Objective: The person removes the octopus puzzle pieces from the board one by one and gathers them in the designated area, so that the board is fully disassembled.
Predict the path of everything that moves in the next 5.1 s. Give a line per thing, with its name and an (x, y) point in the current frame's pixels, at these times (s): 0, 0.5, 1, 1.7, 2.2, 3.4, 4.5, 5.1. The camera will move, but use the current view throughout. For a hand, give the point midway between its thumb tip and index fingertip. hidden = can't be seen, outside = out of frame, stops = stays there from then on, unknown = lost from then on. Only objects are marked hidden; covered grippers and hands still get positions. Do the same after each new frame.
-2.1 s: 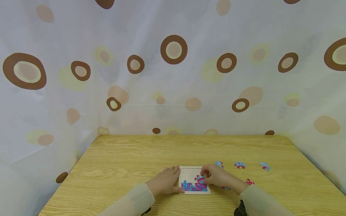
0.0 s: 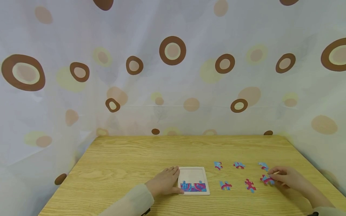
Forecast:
blue and red puzzle piece: (267, 179) (277, 186) stops
right hand: (269, 172) (277, 178) (272, 172) (230, 163) (203, 173) (190, 182) (188, 179) (189, 178)

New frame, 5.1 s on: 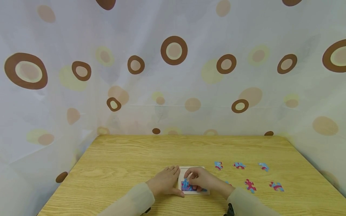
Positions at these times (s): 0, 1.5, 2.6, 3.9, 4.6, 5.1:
blue and purple corner puzzle piece: (185, 185) (233, 211) stops
purple and pink edge puzzle piece: (192, 188) (192, 188) (192, 188) (192, 187) (193, 187) (199, 183)
right hand: (190, 177) (236, 204) (210, 181) (197, 183) (199, 179) (206, 176)

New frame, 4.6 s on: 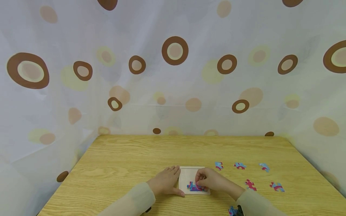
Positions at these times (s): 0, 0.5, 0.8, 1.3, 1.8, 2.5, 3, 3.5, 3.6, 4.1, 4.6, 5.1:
purple and pink edge puzzle piece: (194, 187) (200, 182) (216, 182) (245, 200) (261, 213) (262, 213) (262, 213) hidden hidden hidden hidden hidden
right hand: (199, 179) (206, 176) (221, 176) (249, 192) (264, 204) (263, 200) (237, 178) (214, 177) (212, 178) (205, 180) (204, 181) (205, 177)

